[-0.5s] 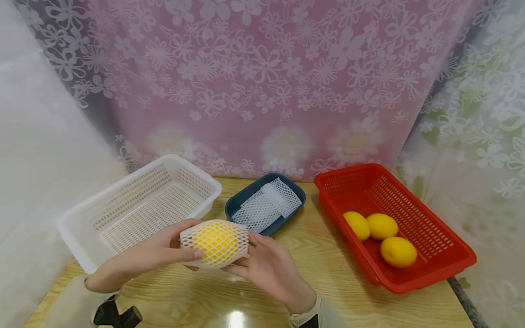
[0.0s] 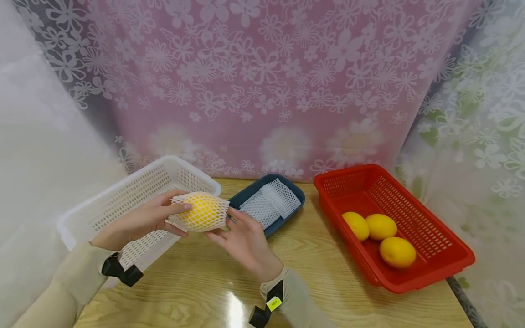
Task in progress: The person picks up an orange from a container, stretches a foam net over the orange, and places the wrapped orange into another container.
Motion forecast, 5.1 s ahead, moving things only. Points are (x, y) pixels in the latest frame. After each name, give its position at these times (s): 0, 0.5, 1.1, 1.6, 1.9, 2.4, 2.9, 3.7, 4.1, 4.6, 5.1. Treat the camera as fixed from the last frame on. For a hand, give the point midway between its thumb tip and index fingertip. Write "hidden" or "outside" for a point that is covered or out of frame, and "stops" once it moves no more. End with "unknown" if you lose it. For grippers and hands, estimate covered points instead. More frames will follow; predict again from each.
orange wrapped in white foam net: (199, 211) (189, 194) (179, 187) (178, 196) (180, 203) stops
left hand: (200, 201) (194, 185) (184, 178) (184, 189) (186, 197) (191, 197) (187, 185) (226, 214) (263, 224) (336, 227) (371, 212)
right hand: (229, 205) (214, 189) (207, 183) (205, 188) (202, 191) (204, 193) (211, 190) (251, 191) (292, 192) (362, 201) (398, 222)

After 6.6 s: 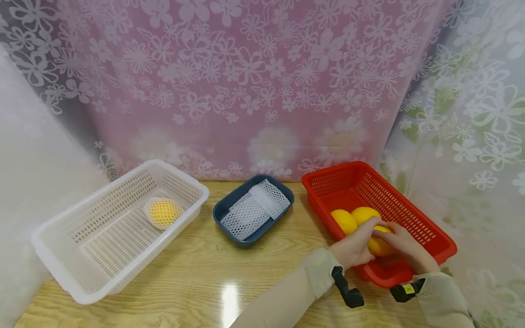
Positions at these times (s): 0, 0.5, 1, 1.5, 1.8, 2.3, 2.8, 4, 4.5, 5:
yellow orange: (381, 241) (384, 234) (379, 226) (357, 220) (336, 226) (297, 244) (273, 254) (259, 274) stops
left hand: (389, 224) (381, 222) (370, 223) (345, 225) (329, 225) (303, 238) (279, 248) (265, 269) stops
right hand: (380, 227) (383, 221) (378, 214) (355, 213) (332, 216) (292, 241) (279, 251) (267, 270) stops

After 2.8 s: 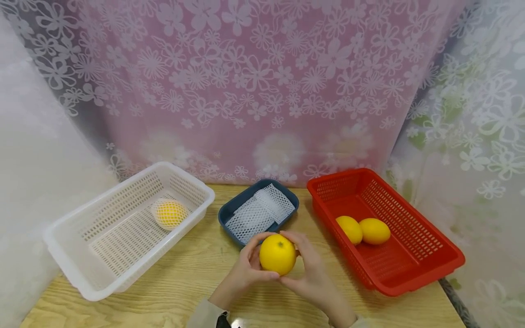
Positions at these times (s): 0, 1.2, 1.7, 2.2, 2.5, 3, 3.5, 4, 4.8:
yellow orange: (277, 255) (263, 276) (261, 277) (261, 276) (262, 276) (262, 276) (262, 277) (263, 277) hidden
left hand: (283, 252) (268, 273) (269, 275) (271, 275) (272, 275) (272, 275) (276, 277) (276, 277) unknown
right hand: (283, 254) (270, 273) (269, 275) (270, 274) (270, 274) (284, 265) (287, 235) (279, 202) (278, 212)

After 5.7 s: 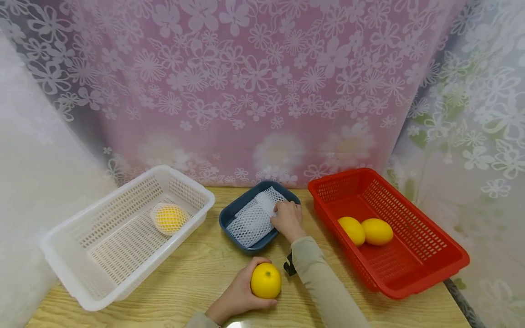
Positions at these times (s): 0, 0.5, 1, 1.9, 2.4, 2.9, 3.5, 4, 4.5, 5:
white foam net sleeve: (272, 201) (271, 199) (274, 195) (275, 196) (269, 229) (255, 271) (255, 284) (256, 286) (262, 270) (271, 282)
left hand: (279, 279) (279, 280) (280, 281) (280, 280) (279, 275) (268, 263) (264, 260) (268, 267) (265, 265) (254, 269)
right hand: (280, 214) (280, 209) (286, 198) (290, 208) (289, 239) (282, 265) (280, 270) (273, 263) (283, 266) (294, 266)

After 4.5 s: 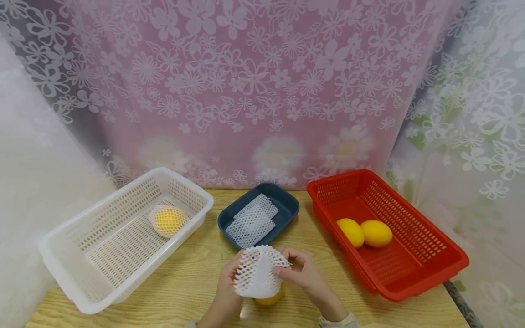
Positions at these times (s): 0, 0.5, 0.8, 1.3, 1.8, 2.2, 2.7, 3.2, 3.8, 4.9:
white foam net sleeve: (261, 272) (269, 284) (275, 295) (278, 298) (275, 287) (271, 284) (269, 283) stops
left hand: (263, 267) (252, 271) (260, 279) (273, 284) (264, 268) (262, 265) (261, 266) (261, 267) (252, 260) (276, 284)
right hand: (282, 268) (293, 268) (290, 267) (290, 269) (284, 265) (284, 258) (282, 258) (280, 262) (278, 264) (278, 266)

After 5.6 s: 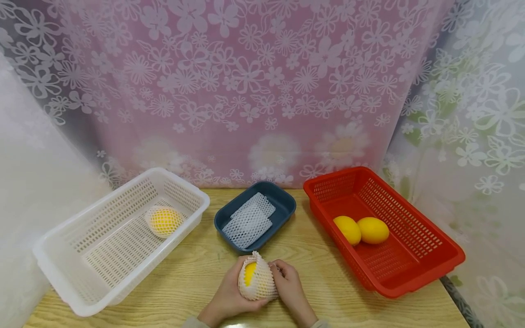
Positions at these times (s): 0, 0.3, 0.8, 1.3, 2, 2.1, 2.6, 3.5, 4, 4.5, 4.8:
yellow orange: (257, 280) (253, 278) (255, 277) (253, 276) (251, 274) (251, 273) (248, 272) (253, 274) stops
left hand: (268, 278) (265, 276) (266, 275) (265, 274) (262, 270) stops

